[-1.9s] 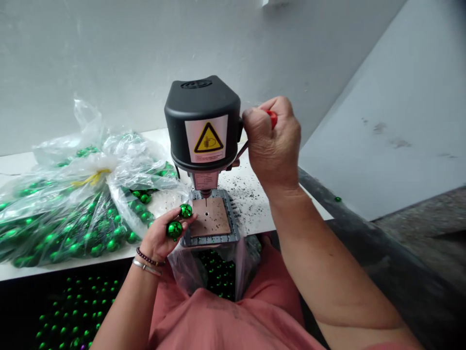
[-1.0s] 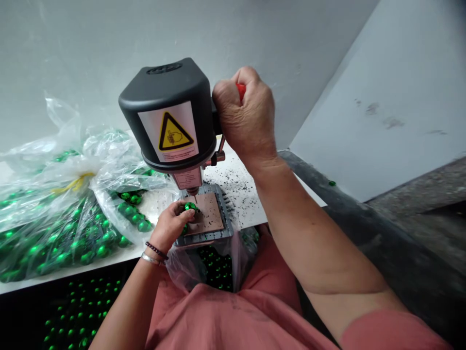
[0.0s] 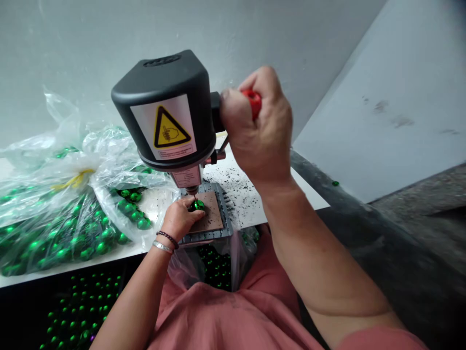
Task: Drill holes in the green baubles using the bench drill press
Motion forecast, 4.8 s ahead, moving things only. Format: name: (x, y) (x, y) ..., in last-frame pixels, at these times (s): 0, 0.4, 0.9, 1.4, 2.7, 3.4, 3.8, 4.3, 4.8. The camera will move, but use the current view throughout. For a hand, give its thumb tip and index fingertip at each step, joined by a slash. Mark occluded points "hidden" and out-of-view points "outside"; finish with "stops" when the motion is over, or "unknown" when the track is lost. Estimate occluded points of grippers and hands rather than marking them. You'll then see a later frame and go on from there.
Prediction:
drill press feed lever with red knob: (251, 102) (254, 189) (252, 198) (254, 193) (254, 111) (252, 107) (253, 108) (258, 172) (252, 195)
shiny green bauble: hidden hidden hidden hidden (186, 213) (191, 207) (196, 206) stops
left hand: (203, 212)/(200, 205) (203, 212)/(202, 206) (202, 212)/(200, 208) (202, 212)/(200, 207) (185, 217)/(185, 205) (194, 212)/(193, 203) (200, 211)/(198, 200) (202, 213)/(202, 202) (202, 214)/(202, 204)
right hand: (227, 89)/(242, 110) (235, 178)/(240, 182) (235, 192)/(238, 187) (234, 181)/(239, 180) (228, 99)/(240, 117) (227, 92)/(242, 115) (224, 93)/(242, 113) (236, 161)/(244, 168) (236, 189)/(239, 187)

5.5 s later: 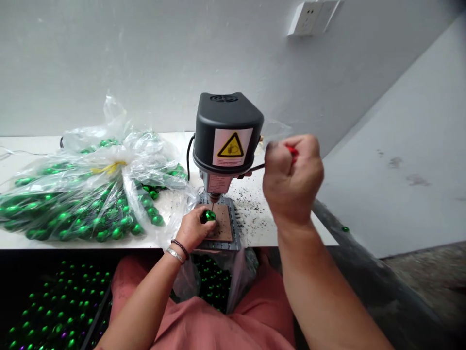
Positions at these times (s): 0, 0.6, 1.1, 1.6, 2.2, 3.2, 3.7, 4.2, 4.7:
drill press feed lever with red knob: (291, 153) (290, 142) (292, 143) (291, 147) (292, 148) (294, 162) (282, 203) (277, 210) (277, 212)
shiny green bauble: hidden hidden hidden (186, 212) (201, 216) (211, 215) stops
shiny green bauble: hidden hidden hidden (180, 228) (194, 231) hidden hidden hidden hidden
left hand: (213, 223)/(213, 215) (168, 203)/(168, 194) (170, 214)/(175, 201) (182, 205)/(192, 212) (206, 218)/(203, 209) (216, 220)/(215, 210) stops
right hand: (273, 146)/(275, 156) (272, 129)/(273, 142) (273, 132)/(275, 143) (276, 134)/(279, 148) (275, 133)/(281, 148) (276, 150)/(282, 161) (267, 189)/(271, 196) (261, 201)/(265, 201) (262, 200)/(265, 200)

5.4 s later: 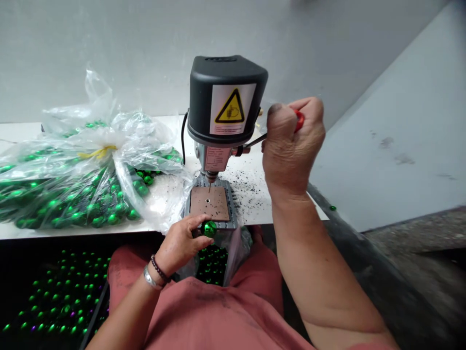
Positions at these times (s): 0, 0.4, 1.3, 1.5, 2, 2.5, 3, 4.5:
drill press feed lever with red knob: (298, 120) (297, 122) (297, 124) (297, 122) (287, 87) (288, 87) (288, 88) (276, 182)
shiny green bauble: hidden hidden (201, 215) (196, 197) (201, 194) (206, 195) stops
left hand: (210, 239)/(211, 218) (213, 242)/(211, 226) (209, 225)/(205, 210) (204, 203)/(203, 198) (207, 197)/(205, 192) (211, 200)/(208, 190) stops
right hand: (282, 104)/(281, 123) (282, 106)/(279, 125) (280, 107)/(280, 125) (282, 104)/(283, 124) (271, 74)/(282, 100) (274, 72)/(279, 99) (271, 73)/(280, 100) (262, 174)/(264, 174)

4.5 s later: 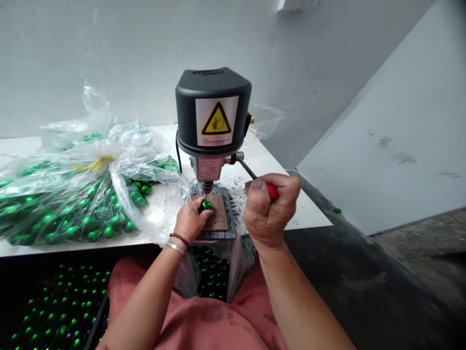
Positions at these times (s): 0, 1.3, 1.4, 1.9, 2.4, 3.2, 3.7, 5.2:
drill press feed lever with red knob: (270, 192) (285, 130) (286, 132) (286, 137) (286, 140) (285, 144) (285, 145) (275, 182)
shiny green bauble: hidden hidden hidden hidden (169, 203) (169, 200) (200, 204) (206, 205)
shiny green bauble: hidden hidden hidden hidden (158, 196) (162, 214) hidden hidden
left hand: (210, 210)/(207, 199) (153, 187)/(150, 181) (144, 184)/(137, 179) (169, 193)/(163, 187) (171, 206)/(167, 196) (167, 199)/(171, 194) (206, 208)/(202, 203) (210, 210)/(206, 201)
right hand: (255, 183)/(257, 183) (265, 116)/(266, 130) (264, 117)/(265, 130) (266, 124)/(266, 135) (266, 129)/(267, 137) (265, 131)/(268, 140) (267, 132)/(272, 143) (260, 172)/(264, 180)

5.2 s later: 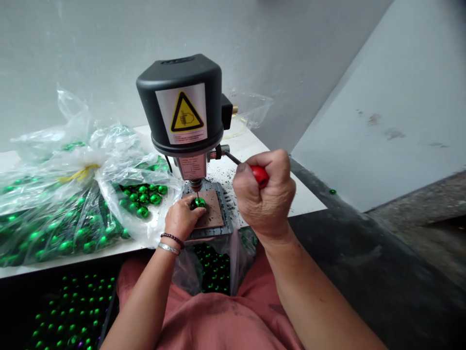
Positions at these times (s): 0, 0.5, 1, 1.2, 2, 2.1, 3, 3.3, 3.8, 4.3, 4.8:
drill press feed lever with red knob: (258, 176) (256, 189) (264, 147) (264, 119) (265, 125) (266, 125) (253, 86) (251, 85) (252, 85) (252, 85) (254, 89)
shiny green bauble: (199, 204) (200, 204) (200, 206) (199, 214) hidden hidden hidden hidden hidden hidden hidden
shiny green bauble: hidden hidden hidden hidden (184, 233) (185, 225) (190, 203) (194, 204) (196, 202) (198, 203) (200, 204)
left hand: (204, 208)/(199, 200) (203, 209)/(198, 199) (202, 211)/(199, 201) (202, 220)/(199, 207) (180, 213)/(191, 219) (179, 211)/(188, 215) (196, 205)/(196, 199) (199, 208)/(196, 199) (201, 208)/(200, 197) (203, 208)/(200, 198) (205, 209)/(202, 197)
right hand: (243, 167)/(247, 175) (240, 182)/(242, 179) (245, 145)/(247, 153) (244, 105)/(249, 122) (246, 112)/(249, 129) (247, 111)/(249, 130) (232, 69)/(246, 95) (233, 67)/(248, 94) (232, 68)/(248, 95) (231, 67)/(247, 94) (234, 73)/(248, 99)

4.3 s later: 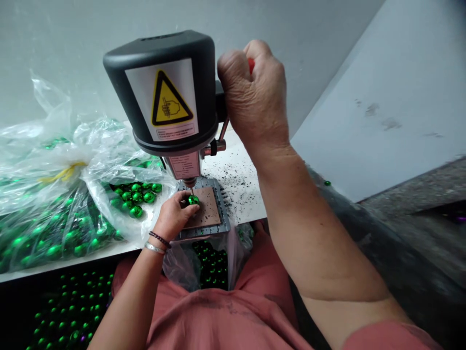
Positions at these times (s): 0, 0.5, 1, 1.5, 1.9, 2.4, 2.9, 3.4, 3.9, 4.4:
drill press feed lever with red knob: (250, 65) (252, 70) (259, 177) (255, 188) (249, 197) (259, 84) (260, 87) stops
shiny green bauble: (193, 201) (196, 202) (196, 202) (195, 203) (197, 203) (187, 212) (216, 289) hidden hidden hidden
shiny green bauble: hidden hidden hidden hidden hidden hidden hidden hidden (152, 197) (178, 201)
shiny green bauble: hidden hidden hidden hidden hidden hidden hidden hidden (149, 219) (170, 222)
left hand: (198, 206)/(195, 196) (201, 207)/(198, 195) (200, 208)/(200, 198) (200, 208)/(199, 196) (199, 208)/(198, 195) (189, 219)/(193, 208) (163, 211)/(163, 200) (156, 201)/(150, 191) (157, 199)/(155, 189) (180, 202)/(177, 191)
right hand: (224, 42)/(244, 78) (228, 49)/(245, 83) (237, 163)/(244, 170) (234, 177)/(240, 177) (232, 187)/(238, 186) (228, 70)/(238, 95) (230, 74)/(239, 97) (232, 72)/(242, 95) (230, 70)/(243, 97) (232, 69)/(247, 97)

